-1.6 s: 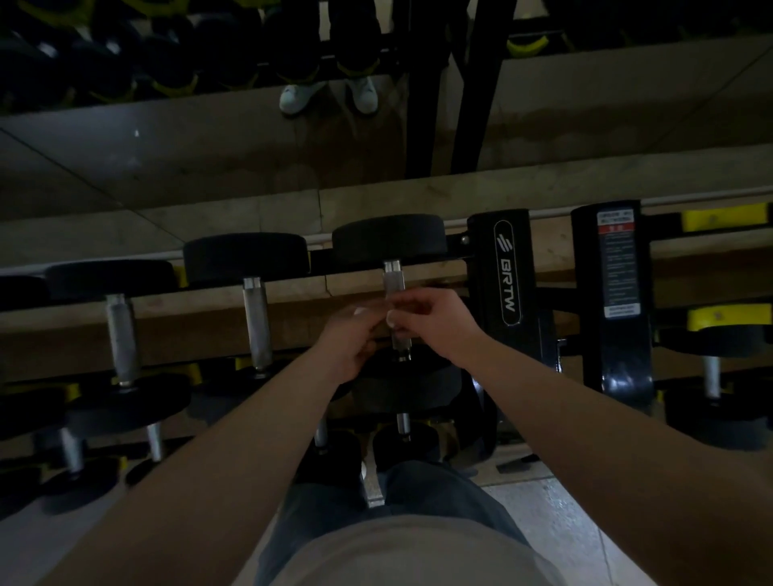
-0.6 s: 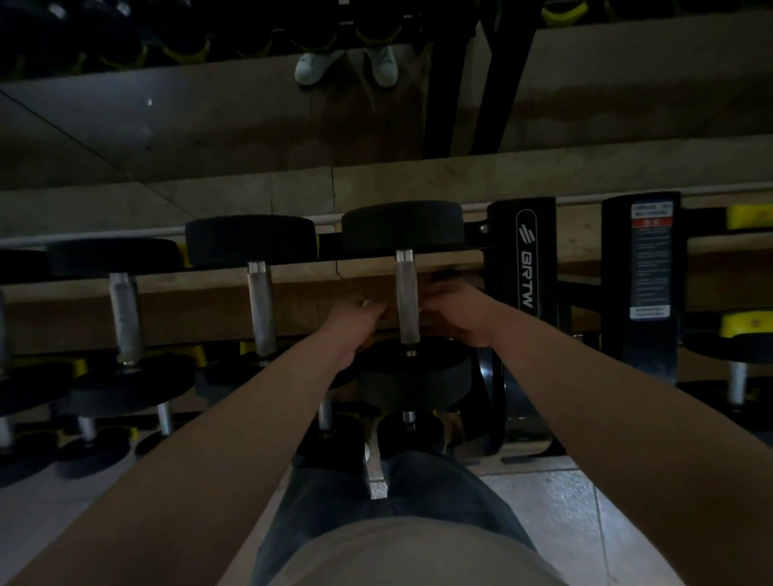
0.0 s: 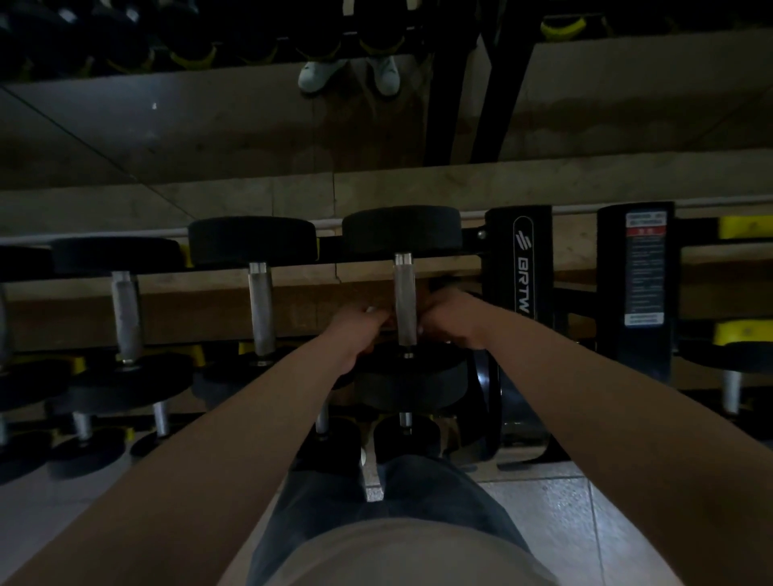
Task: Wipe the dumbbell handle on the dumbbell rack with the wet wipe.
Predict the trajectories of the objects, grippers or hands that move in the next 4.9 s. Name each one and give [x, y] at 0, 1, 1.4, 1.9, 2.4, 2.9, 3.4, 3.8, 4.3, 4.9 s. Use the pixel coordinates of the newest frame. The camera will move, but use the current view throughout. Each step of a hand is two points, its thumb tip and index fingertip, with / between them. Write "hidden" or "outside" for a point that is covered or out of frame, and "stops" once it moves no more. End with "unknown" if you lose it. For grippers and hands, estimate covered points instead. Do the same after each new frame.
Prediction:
white wet wipe: [370, 309] [370, 332] [347, 344] [301, 389] [320, 492] [385, 505] [391, 458] [391, 414] [388, 405] [403, 403]
left hand: [389, 306]/[383, 310] [384, 309]/[389, 306] [358, 314]/[364, 312] [302, 366]/[316, 355] [321, 454]/[343, 435] [377, 500]/[375, 484] [393, 455]/[393, 451] [387, 412]/[390, 410] [381, 401]/[382, 389] [374, 384]/[383, 396]
right hand: [421, 327]/[408, 321] [431, 289]/[428, 301] [397, 310]/[388, 308] [336, 382]/[314, 366] [324, 485]/[324, 482] [398, 509]/[396, 497] [400, 453]/[398, 453] [407, 411]/[403, 410] [415, 403]/[415, 401] [400, 405]/[402, 404]

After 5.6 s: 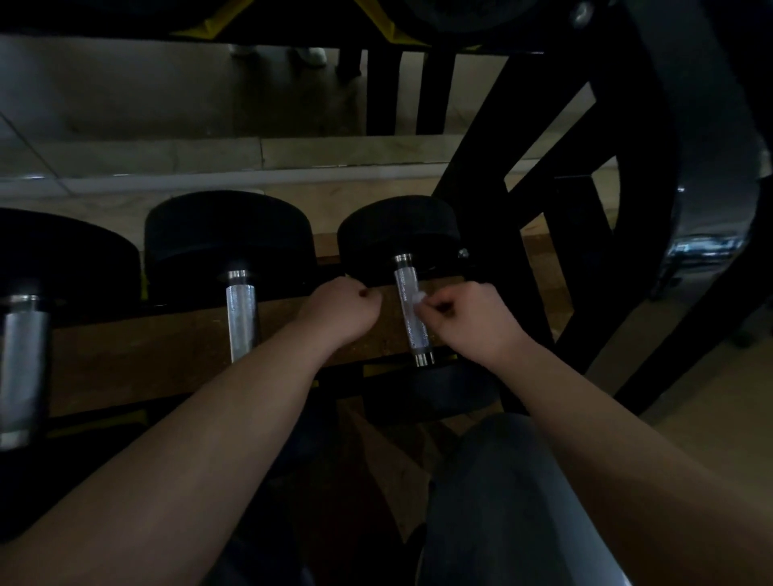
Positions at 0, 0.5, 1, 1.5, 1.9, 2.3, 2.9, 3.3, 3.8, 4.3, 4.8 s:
white wet wipe: [418, 300] [420, 310] [422, 290] [423, 290] [424, 290] [425, 290] [419, 344] [416, 348] [400, 280] [401, 330] [392, 311]
left hand: [377, 285]/[376, 311] [391, 301]/[396, 315] [383, 302]/[400, 306] [390, 303]/[398, 308] [389, 302]/[392, 304] [389, 283]/[397, 301] [392, 285]/[388, 298] [400, 279]/[403, 293] [416, 283]/[409, 274] [407, 322]/[410, 317] [395, 309]/[392, 303]
right hand: [418, 304]/[423, 316] [414, 315]/[406, 303] [420, 291]/[415, 294] [430, 329]/[426, 332] [423, 323]/[420, 321] [421, 289]/[418, 289] [422, 348]/[426, 348] [416, 347]/[420, 345] [417, 270]/[407, 270] [425, 271]/[415, 271] [426, 277]/[417, 279]

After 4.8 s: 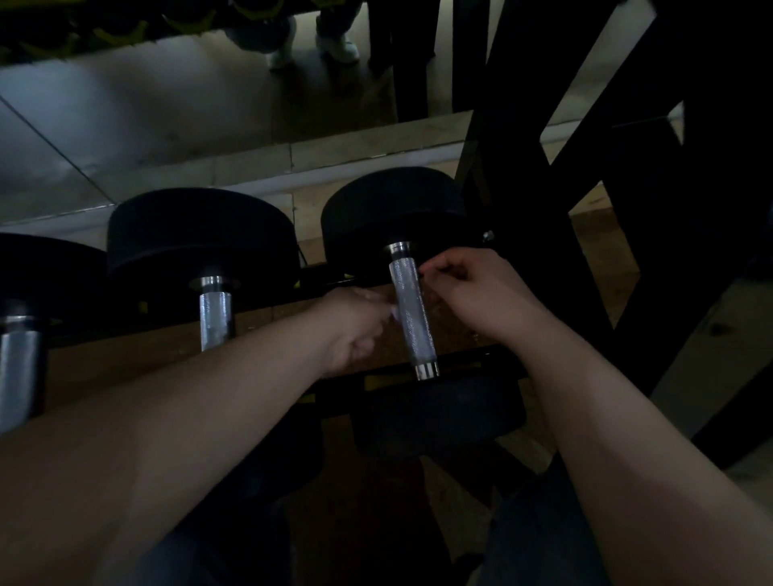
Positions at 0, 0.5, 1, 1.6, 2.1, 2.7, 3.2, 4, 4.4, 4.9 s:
white wet wipe: [394, 312] [394, 304] [394, 295] [428, 294] [432, 315] [438, 343] [413, 353] [429, 346] [417, 333] [404, 312]
left hand: [396, 310]/[393, 303] [389, 306]/[391, 296] [397, 309]/[394, 311] [376, 280]/[389, 300] [370, 314]/[384, 314] [390, 294]/[401, 303] [391, 291]/[396, 299] [388, 293]/[401, 308] [383, 297]/[388, 309] [357, 306]/[363, 315]
right hand: [426, 268]/[414, 272] [431, 269]/[420, 276] [425, 270]/[419, 273] [427, 305]/[413, 299] [432, 323]/[416, 322] [437, 343]/[434, 345] [416, 353]/[425, 348] [429, 354]/[447, 353] [423, 338]/[418, 327] [396, 305]/[401, 302]

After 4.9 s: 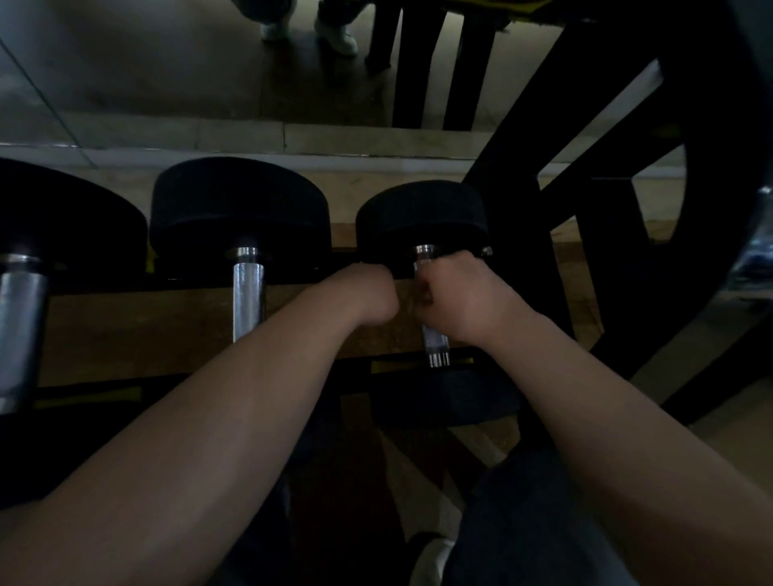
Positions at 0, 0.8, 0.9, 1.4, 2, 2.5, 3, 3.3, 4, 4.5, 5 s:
white wet wipe: [428, 306] [414, 275] [421, 296] [436, 309] [448, 326] [449, 311] [363, 284] [252, 278] [230, 375] [236, 351] [253, 351]
left hand: [381, 296]/[382, 305] [397, 302]/[408, 293] [402, 296]/[415, 291] [414, 297]/[418, 296] [421, 311]/[414, 294] [420, 306]/[415, 288] [319, 282]/[340, 270] [243, 292]/[233, 268] [212, 300]/[235, 298] [212, 290]/[228, 285] [239, 286]/[245, 282]
right hand: [419, 299]/[423, 298] [421, 277]/[423, 271] [429, 305]/[428, 298] [438, 314]/[444, 311] [448, 335]/[450, 328] [447, 315]/[444, 313] [359, 284]/[365, 285] [256, 276]/[251, 269] [233, 370]/[229, 369] [240, 346]/[235, 339] [249, 362]/[252, 365]

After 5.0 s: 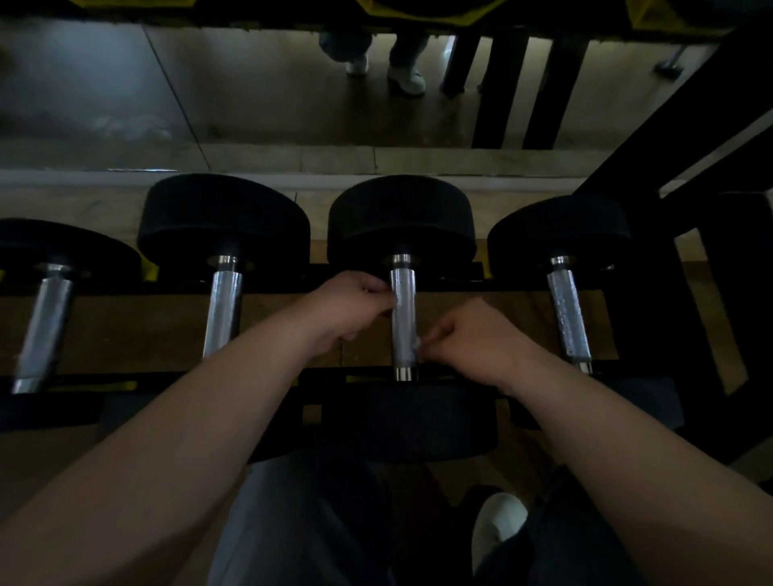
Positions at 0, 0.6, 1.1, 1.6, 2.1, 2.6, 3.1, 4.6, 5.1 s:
white wet wipe: [418, 346] [418, 306] [418, 276] [417, 296] [407, 305] [389, 360] [382, 323] hidden hidden
left hand: [400, 287]/[398, 284] [400, 287]/[395, 283] [400, 280]/[395, 280] [399, 281]/[394, 282] [394, 284]/[396, 283] [365, 275]/[381, 273] [368, 269]/[381, 281] [392, 295]/[396, 295] [385, 294]/[396, 288]
right hand: [412, 356]/[418, 358] [424, 319]/[403, 309] [431, 307]/[414, 291] [417, 296]/[407, 301] [410, 308]/[400, 297] [389, 348]/[380, 349] [385, 312]/[377, 314] [428, 325]/[430, 322] [436, 354]/[428, 352]

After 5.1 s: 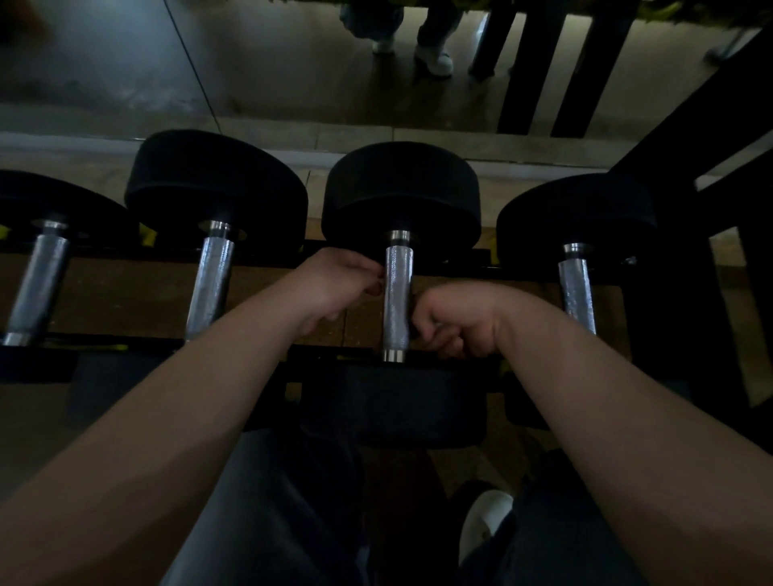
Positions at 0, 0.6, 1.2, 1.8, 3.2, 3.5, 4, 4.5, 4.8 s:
white wet wipe: hidden [416, 280] [391, 275] [386, 315] [399, 316] [412, 355] [416, 291] [406, 282] [415, 265]
left hand: [378, 272]/[392, 266] [380, 235]/[395, 238] [387, 267]/[397, 255] [383, 325]/[387, 325] [396, 318]/[395, 311] [407, 351]/[408, 347] [410, 289]/[411, 284] [398, 278]/[392, 270] [390, 274]/[393, 264]
right hand: [429, 340]/[419, 336] [415, 279]/[411, 283] [393, 269]/[386, 261] [415, 255]/[400, 250] [414, 270]/[407, 256] [420, 273]/[410, 267] [422, 264]/[411, 257] [397, 289]/[386, 268] [419, 259]/[412, 262]

